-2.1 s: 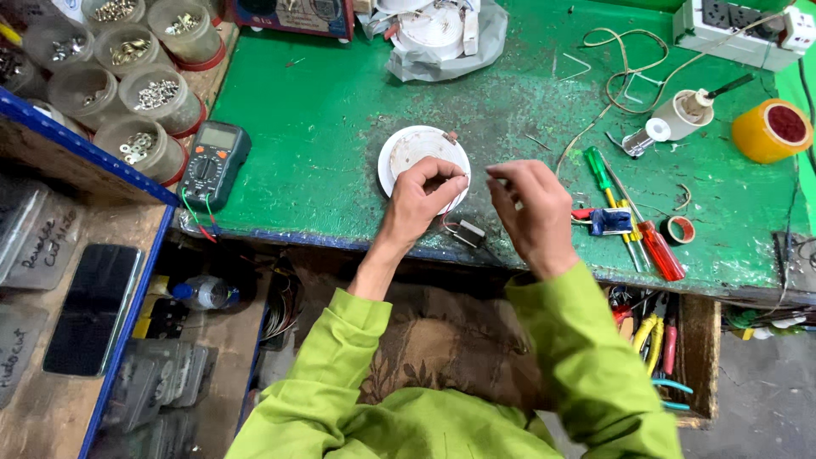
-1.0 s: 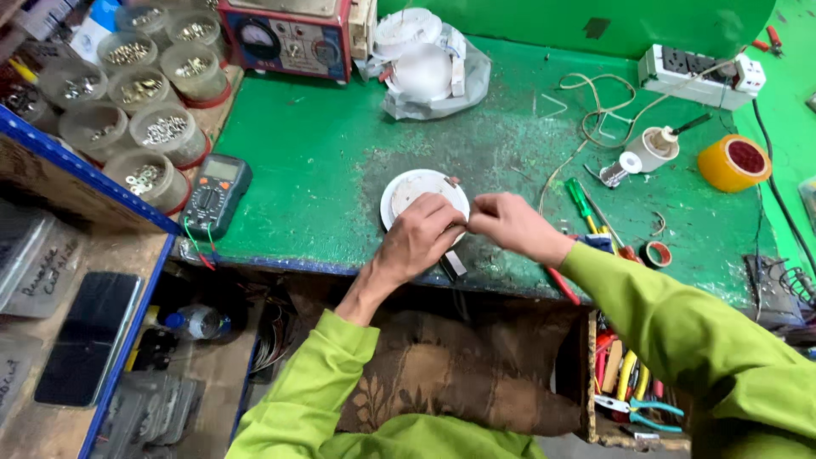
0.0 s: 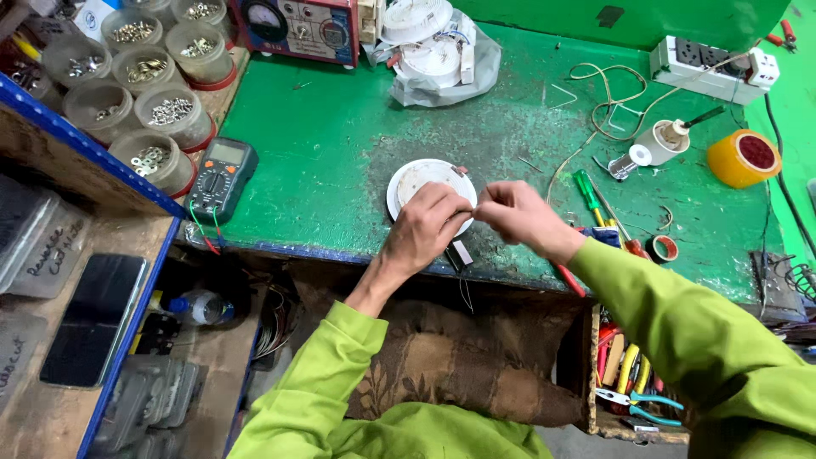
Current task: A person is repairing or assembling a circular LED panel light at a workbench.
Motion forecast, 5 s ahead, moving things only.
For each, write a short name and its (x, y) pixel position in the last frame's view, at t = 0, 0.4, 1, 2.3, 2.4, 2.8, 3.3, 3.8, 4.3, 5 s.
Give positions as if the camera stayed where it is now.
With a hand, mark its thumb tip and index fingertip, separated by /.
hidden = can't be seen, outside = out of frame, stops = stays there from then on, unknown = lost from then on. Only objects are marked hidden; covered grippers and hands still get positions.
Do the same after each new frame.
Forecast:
round white LED panel light: (430, 194) (430, 194) (430, 194) (444, 170) (436, 157) (426, 153) stops
small LED driver with wires: (459, 254) (459, 253) (457, 254) (476, 216) (476, 214) (472, 224) (467, 219) (465, 219) stops
blue and white test socket with cord: (604, 236) (604, 236) (604, 236) (604, 236) (604, 236) (604, 236) (604, 236) (604, 236) (604, 238) (525, 229)
left hand: (468, 212)/(471, 209) (467, 209)/(469, 205) (462, 207)/(461, 203) (436, 148)/(435, 145) (433, 146)/(432, 143) (437, 175)/(429, 148) (496, 243)/(512, 220) (497, 238)/(506, 235) (496, 238)/(503, 235) (490, 237)/(496, 231)
right hand: (475, 214)/(486, 217) (485, 213)/(484, 212) (467, 206)/(475, 204) (492, 237)/(493, 228) (494, 231)/(493, 223) (494, 236)/(492, 229) (503, 244)/(502, 234) (521, 249)/(520, 234) (609, 246)/(607, 225) (539, 231)/(533, 215)

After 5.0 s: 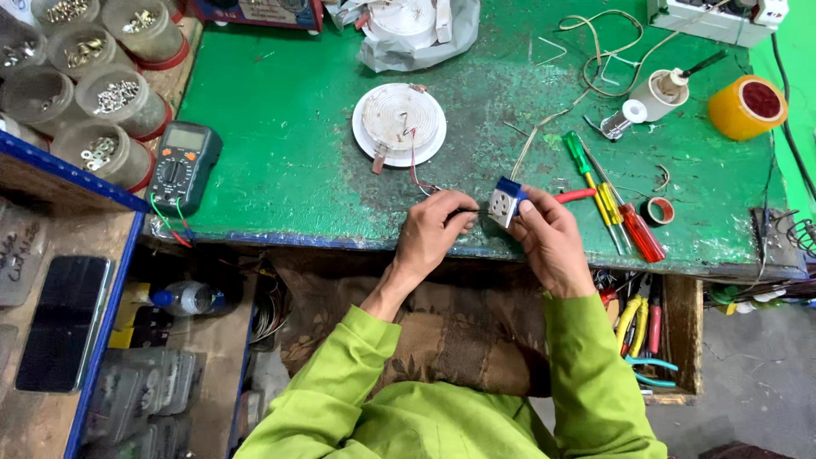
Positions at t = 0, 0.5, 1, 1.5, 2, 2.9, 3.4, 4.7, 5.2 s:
blue and white test socket with cord: (506, 203) (507, 209) (505, 210) (503, 210) (499, 211) (497, 210) (494, 211) (625, 177) (625, 177)
left hand: (470, 213)/(476, 206) (472, 214)/(477, 209) (473, 217)/(479, 211) (475, 219)/(480, 215) (473, 219)/(478, 217) (471, 216)/(474, 215) (468, 216)/(473, 215) (472, 219)/(476, 216) (403, 204)/(401, 189)
right hand: (522, 204)/(516, 186) (521, 210)/(515, 191) (515, 211)/(512, 194) (513, 209)/(510, 198) (506, 212)/(510, 203) (497, 213)/(509, 203) (495, 214)/(506, 207) (483, 177)/(475, 157) (429, 159)/(415, 161)

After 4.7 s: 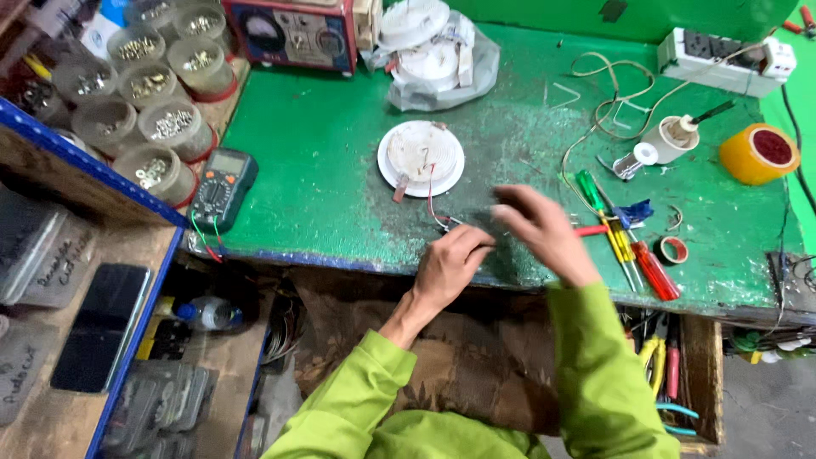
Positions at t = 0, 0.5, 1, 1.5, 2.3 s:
round white LED panel light: (421, 158) (421, 158) (421, 158) (410, 144) (458, 3)
small LED driver with wires: (453, 224) (454, 218) (437, 230) (465, 231) (517, 235)
left hand: (488, 247)/(492, 245) (423, 228)/(422, 215) (430, 165)/(443, 173) (423, 154)/(438, 162) outside
right hand: (500, 208)/(492, 189) (449, 189)/(436, 191) (431, 208)/(421, 215) (438, 240)/(426, 237) (456, 244)/(455, 239)

